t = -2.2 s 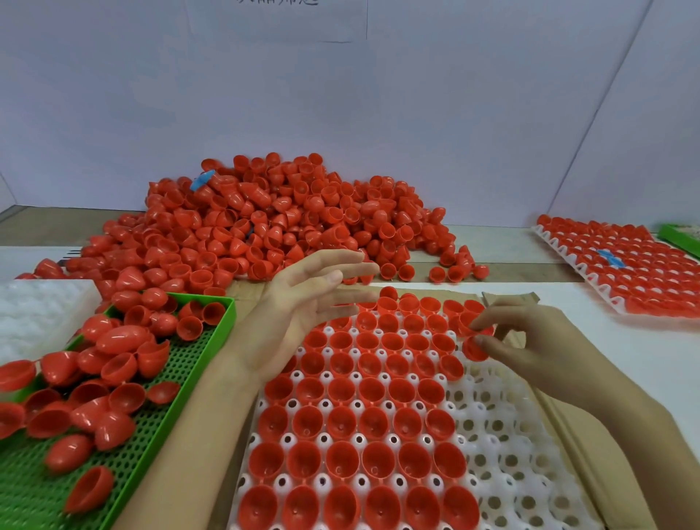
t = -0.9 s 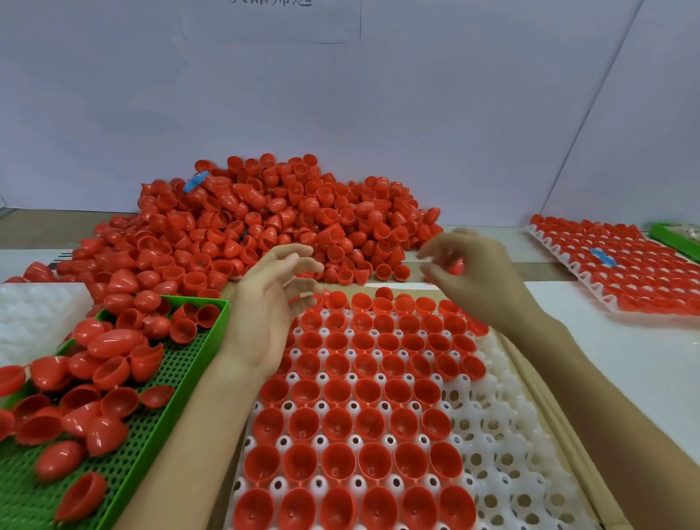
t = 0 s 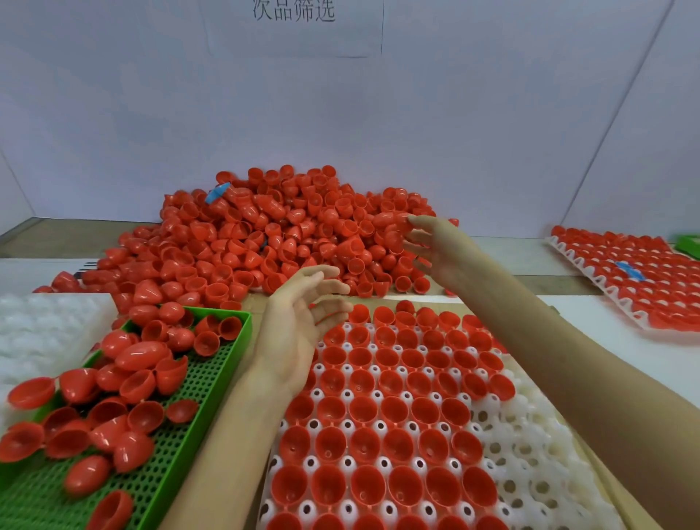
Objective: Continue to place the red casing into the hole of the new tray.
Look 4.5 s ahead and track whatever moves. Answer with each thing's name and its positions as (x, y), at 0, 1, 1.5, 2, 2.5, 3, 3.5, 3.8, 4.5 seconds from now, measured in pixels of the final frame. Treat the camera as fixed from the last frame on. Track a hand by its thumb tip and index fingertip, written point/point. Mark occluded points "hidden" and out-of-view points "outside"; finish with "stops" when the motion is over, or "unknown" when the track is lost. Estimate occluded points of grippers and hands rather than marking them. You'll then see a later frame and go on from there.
red plastic casing: hidden (368, 284) (209, 244) hidden hidden hidden hidden hidden hidden
red plastic casing: hidden (412, 298) (423, 311) (427, 304) (401, 294) (403, 303) (427, 348) (503, 391) (497, 432)
left hand: (321, 276)/(342, 274) (378, 290)/(378, 273) (199, 247)/(235, 236) (201, 259)/(232, 253) (387, 299)/(391, 274) (384, 281)/(399, 277) (416, 300)/(421, 321) (372, 287)/(388, 296) (349, 281)/(368, 291)
right hand: (404, 221)/(398, 223) (420, 284)/(405, 296) (419, 280)/(403, 284) (427, 274)/(398, 282) (384, 320)/(389, 270) (420, 289)/(410, 283) (434, 358)/(418, 348) (502, 396)/(492, 394) (482, 439)/(477, 438)

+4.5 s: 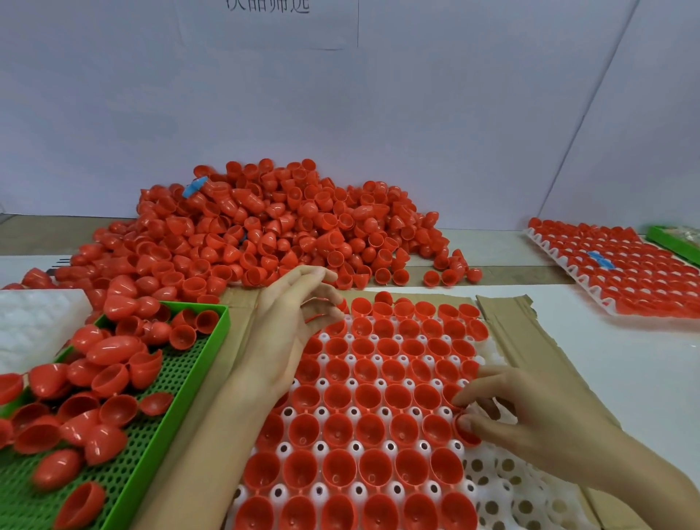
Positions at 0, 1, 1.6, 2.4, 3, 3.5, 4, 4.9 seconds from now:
red plastic casing: hidden hidden (326, 219) (383, 234) (399, 289) (384, 266) (381, 274) (494, 487)
red plastic casing: hidden hidden hidden hidden (324, 360) (329, 364) (319, 366) (329, 341)
red plastic casing: hidden hidden hidden (290, 241) hidden hidden hidden (317, 285)
left hand: (322, 271)/(340, 281) (297, 255)/(300, 239) (312, 204)/(325, 220) (293, 226)/(296, 204) (368, 266)/(379, 294) (366, 271)/(382, 291) (366, 275)/(378, 301) (331, 259)/(351, 255)
right hand: (450, 420)/(445, 420) (314, 248)/(327, 221) (315, 219)/(314, 207) (382, 250)/(377, 219) (407, 294)/(409, 283) (381, 281)/(381, 255) (373, 290)/(384, 266) (486, 492)/(478, 495)

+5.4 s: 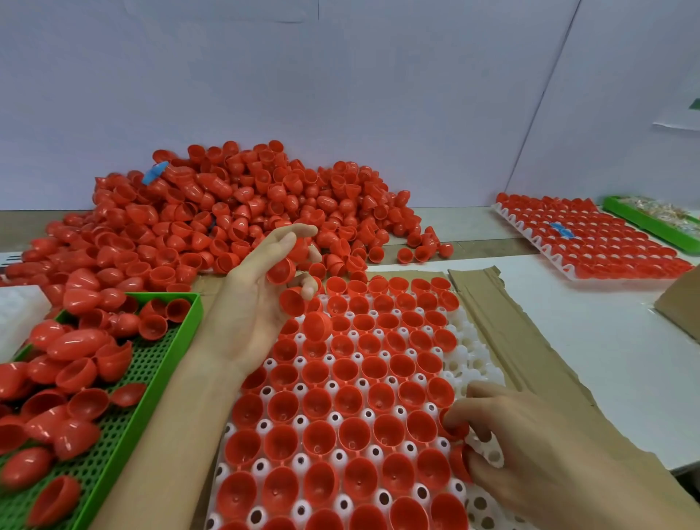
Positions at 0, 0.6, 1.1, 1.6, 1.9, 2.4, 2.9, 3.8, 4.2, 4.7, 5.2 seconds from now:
red plastic casing: (457, 441) (457, 442) (458, 443) (459, 443) (445, 406) stops
red plastic casing: (305, 314) (302, 314) (305, 316) (313, 312) (346, 292) (363, 289) (374, 302) (376, 304) (372, 309) (291, 248) (95, 314)
red plastic casing: (288, 262) (286, 264) (288, 264) (290, 267) (302, 258) (310, 270) (321, 279) (320, 277) (319, 274) (240, 248) (44, 305)
left hand: (297, 235)/(321, 230) (299, 239)/(320, 232) (302, 240)/(324, 234) (305, 241)/(326, 235) (327, 277)/(338, 235) (343, 279)/(351, 241) (357, 282)/(368, 253) (357, 291)/(364, 252) (356, 297)/(359, 246) (290, 259)/(277, 221) (91, 314)/(76, 271)
right hand: (436, 445)/(422, 426) (436, 441)/(422, 414) (436, 440)/(429, 428) (453, 422)/(438, 409) (389, 338)/(374, 307) (377, 293)/(379, 301) (396, 285)/(380, 307) (380, 328)/(386, 293) (391, 307)/(379, 295) (400, 254)/(389, 248) (405, 267)/(392, 257)

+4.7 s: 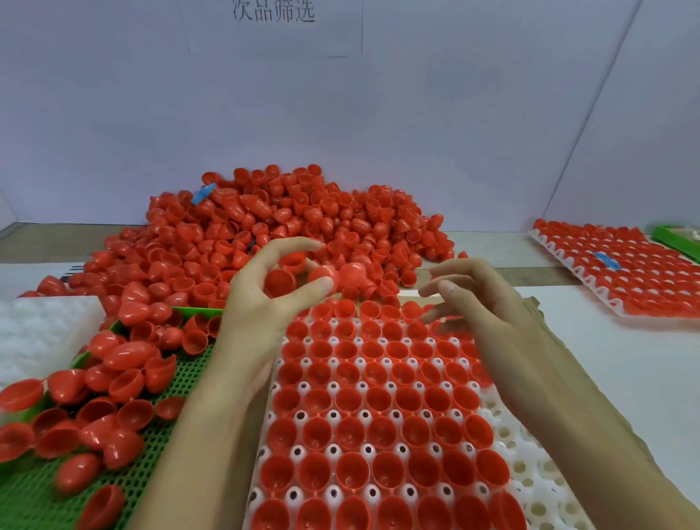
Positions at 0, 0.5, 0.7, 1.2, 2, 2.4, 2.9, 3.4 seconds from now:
red plastic casing: (337, 278) (151, 330) (164, 363) stops
red plastic casing: (285, 273) (105, 317) (96, 303) (360, 282) (378, 291) (380, 290) (286, 296) (172, 332)
left hand: (332, 286)/(321, 248) (143, 327)/(134, 286) (122, 280)/(132, 281) (371, 294)/(388, 246) (376, 299)/(379, 273) (380, 305)/(380, 276) (302, 282)/(293, 291) (180, 351)/(197, 301)
right hand: (441, 285)/(430, 279) (446, 299)/(432, 287) (447, 297)/(433, 285) (386, 300)/(382, 260) (377, 307)/(384, 273) (382, 301)/(390, 279) (384, 307)/(373, 304) (384, 311)/(371, 314)

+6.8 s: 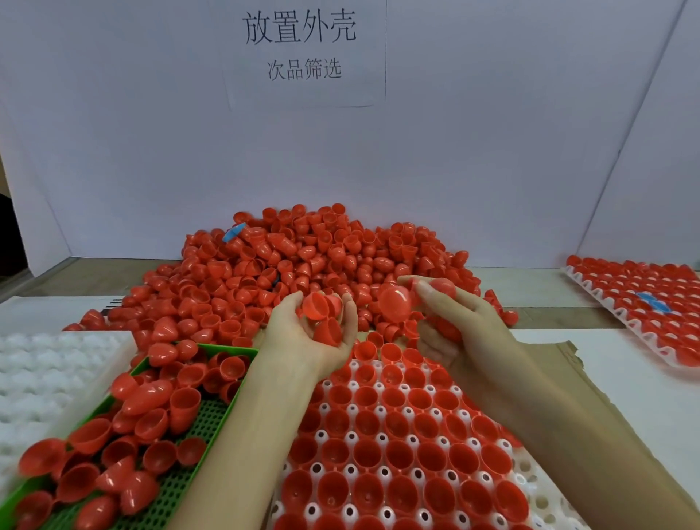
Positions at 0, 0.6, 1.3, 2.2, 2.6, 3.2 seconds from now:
red plastic casing: (396, 304) (391, 335) (385, 320) (388, 336) (323, 372) (195, 442)
red plastic casing: (442, 306) (454, 322) (448, 345) (435, 347) (401, 322) (347, 283)
red plastic casing: (319, 306) (339, 373) (332, 365) (339, 378) (335, 367) (329, 350)
red plastic casing: (327, 331) (323, 383) (316, 381) (320, 390) (320, 385) (319, 377)
left hand: (317, 289)/(340, 292) (388, 316)/(390, 362) (362, 313)/(368, 345) (371, 320)/(391, 342) unknown
right hand: (415, 289)/(392, 285) (407, 333)/(399, 300) (392, 345)/(416, 333) (390, 356)/(381, 336) unknown

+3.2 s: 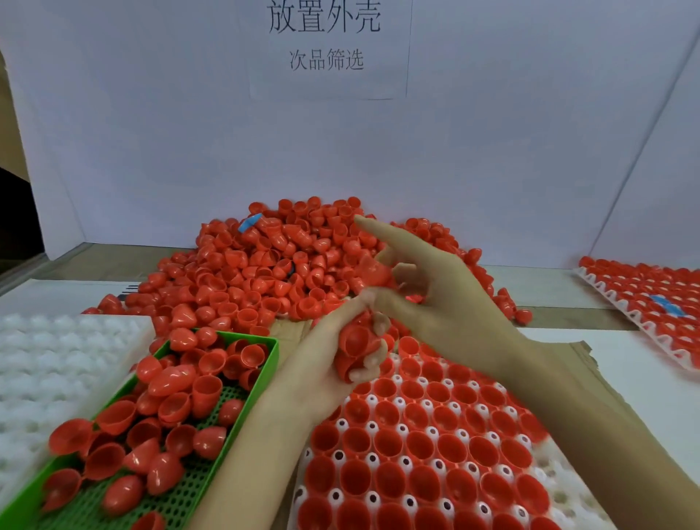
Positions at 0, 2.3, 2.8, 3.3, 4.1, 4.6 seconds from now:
red plastic casing: (378, 273) hidden hidden outside stops
red plastic casing: (355, 340) hidden hidden hidden (419, 328) (430, 349)
red plastic casing: (346, 366) hidden hidden hidden (374, 333) (389, 375)

